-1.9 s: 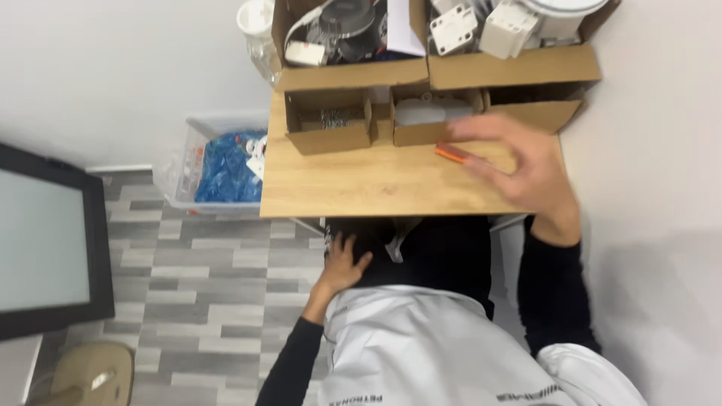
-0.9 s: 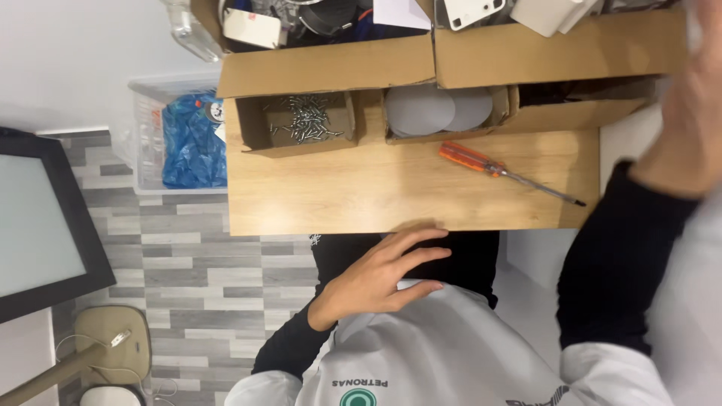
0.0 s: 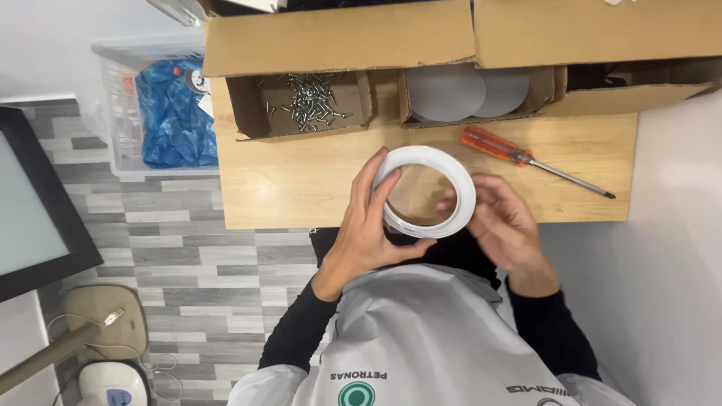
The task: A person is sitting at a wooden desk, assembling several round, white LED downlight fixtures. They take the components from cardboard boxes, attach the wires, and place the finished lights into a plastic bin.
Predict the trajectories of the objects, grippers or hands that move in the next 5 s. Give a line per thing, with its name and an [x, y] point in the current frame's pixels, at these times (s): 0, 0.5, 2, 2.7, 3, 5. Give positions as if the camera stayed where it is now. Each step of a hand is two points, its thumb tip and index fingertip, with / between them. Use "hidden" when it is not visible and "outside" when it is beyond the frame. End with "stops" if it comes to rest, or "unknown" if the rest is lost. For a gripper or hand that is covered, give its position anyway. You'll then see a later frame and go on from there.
white plastic trim ring: [423, 192] [432, 195] [432, 188] [440, 186] [437, 185] [431, 185]
frosted diffuser disc: [446, 91] [446, 91] [469, 94] [440, 180] [436, 189] [443, 211]
left hand: [434, 237]/[402, 167] [438, 245]/[407, 172] [439, 241]/[411, 174] [450, 220]/[439, 172] [436, 226]/[430, 173] unknown
right hand: [481, 207]/[473, 177] [472, 129]/[496, 96] [510, 77]/[498, 88] [471, 172]/[469, 162] [485, 167]/[473, 160] [499, 160]/[474, 164]

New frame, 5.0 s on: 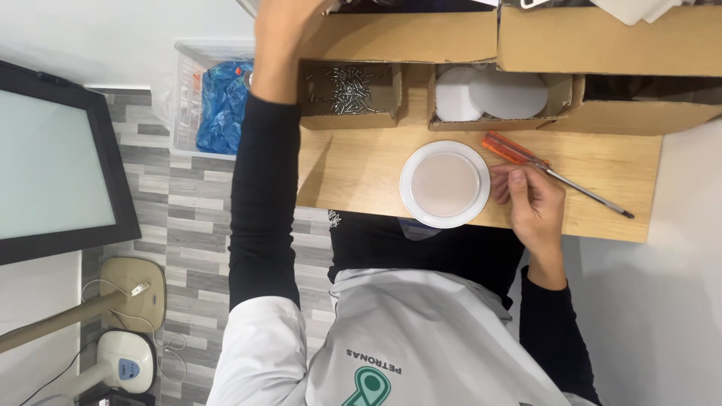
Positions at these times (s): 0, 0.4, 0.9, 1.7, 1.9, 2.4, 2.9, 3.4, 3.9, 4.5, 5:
white plastic trim ring: [446, 184] [446, 184] [446, 184] [446, 184] [446, 184] [446, 184] [446, 184] [446, 184] [446, 184] [446, 184] [477, 192]
grey LED housing with white driver: hidden [231, 41] [396, 173] [445, 183] [446, 180] [447, 184] [448, 185] [448, 184] [451, 188] [457, 187] [464, 197]
right hand: [515, 168]/[491, 171] [517, 171]/[491, 175] [538, 204]/[506, 189] [463, 184]/[470, 159] [471, 182]/[477, 159] [465, 190]/[475, 165] [465, 190]/[476, 165] [463, 191]/[475, 165] [463, 190]/[477, 176] [470, 190]/[492, 177] [515, 232]/[524, 171]

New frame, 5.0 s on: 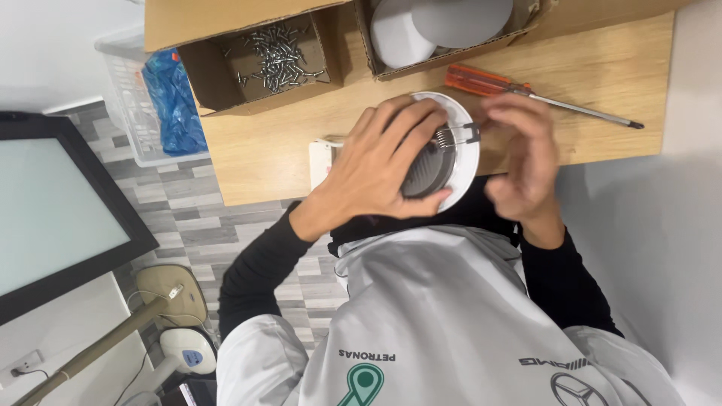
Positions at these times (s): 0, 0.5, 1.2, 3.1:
white plastic trim ring: [438, 151] [455, 169] [461, 162] [88, 91]
grey LED housing with white driver: [424, 160] [419, 181] [429, 177] hidden
left hand: [452, 197]/[445, 118] [443, 230]/[434, 122] [440, 225]/[444, 111] [56, 108]/[49, 84]
right hand: [488, 192]/[491, 110] [432, 257]/[464, 87] [444, 236]/[482, 67] [366, 182]/[361, 135]

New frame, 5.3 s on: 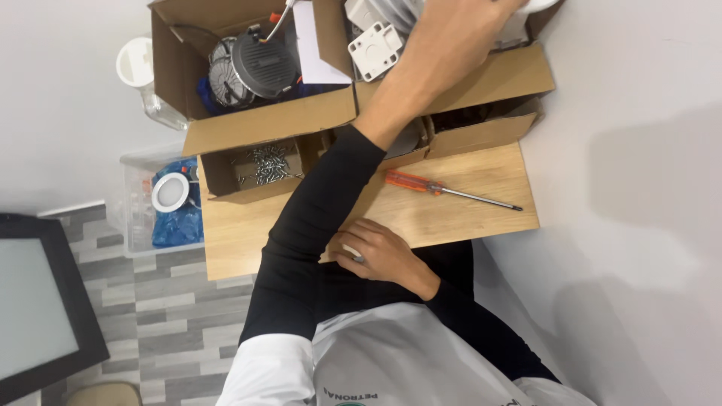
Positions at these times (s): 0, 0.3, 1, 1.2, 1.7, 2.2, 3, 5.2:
white plastic trim ring: hidden hidden [344, 231] [355, 228] [357, 230] [351, 232] [366, 230] [364, 225]
frosted diffuser disc: [403, 140] [403, 140] [403, 140] [391, 140] [387, 139] [436, 178] [366, 234] [355, 228]
right hand: [331, 254]/[335, 243] [331, 254]/[331, 241] [363, 182]/[362, 169] [342, 174]/[359, 166] [344, 168]/[368, 147] [432, 174]/[438, 172] [397, 202]/[395, 200] [395, 208]/[391, 212]

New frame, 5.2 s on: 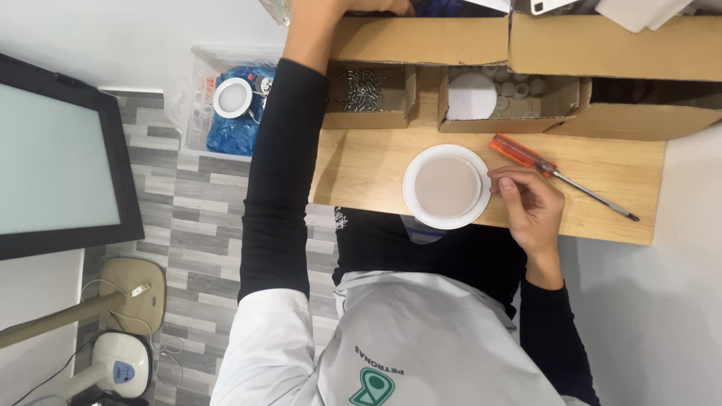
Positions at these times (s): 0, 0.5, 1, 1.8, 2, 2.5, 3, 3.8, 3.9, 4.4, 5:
white plastic trim ring: [447, 186] [447, 186] [447, 186] [447, 186] [447, 186] [447, 186] [447, 186] [447, 186] [447, 186] [458, 184] [485, 207]
grey LED housing with white connector: hidden hidden [449, 178] [448, 184] [449, 183] [447, 184] [448, 184] [454, 186] [454, 186] [456, 187] [468, 202]
right hand: [500, 177]/[492, 179] [504, 179]/[495, 179] [473, 196]/[484, 171] [465, 188]/[475, 165] [464, 189]/[473, 166] [462, 191]/[472, 168] [460, 191]/[473, 170] [468, 189]/[480, 180] [465, 189]/[482, 175] [505, 197]/[516, 171] [459, 263]/[524, 151]

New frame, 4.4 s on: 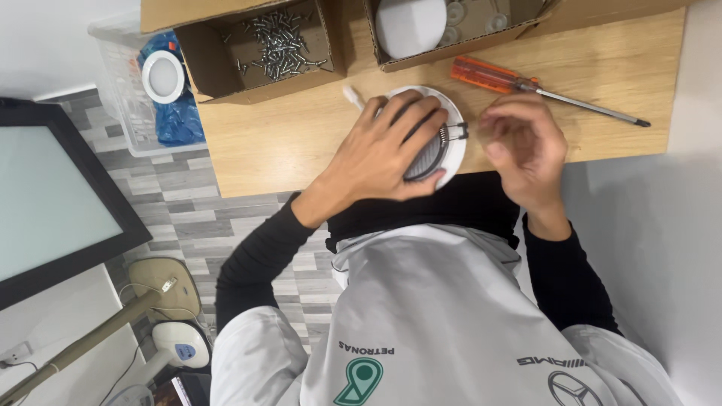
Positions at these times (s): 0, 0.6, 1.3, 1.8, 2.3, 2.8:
white plastic trim ring: [422, 138] [452, 172] [456, 170] [412, 177] [169, 132] [174, 101]
frosted diffuser disc: hidden hidden hidden hidden [164, 134] [173, 101]
grey LED housing with white connector: [417, 147] [425, 178] [428, 178] [396, 177] hidden hidden
left hand: [444, 172]/[448, 118] [436, 207]/[446, 123] [426, 214]/[442, 124] [441, 243]/[389, 108] [118, 178]/[127, 136] [170, 121]/[176, 112]
right hand: [478, 148]/[489, 108] [432, 245]/[486, 93] [434, 220]/[479, 82] [418, 219]/[410, 90] [392, 188]/[391, 119] [378, 178]/[385, 142]

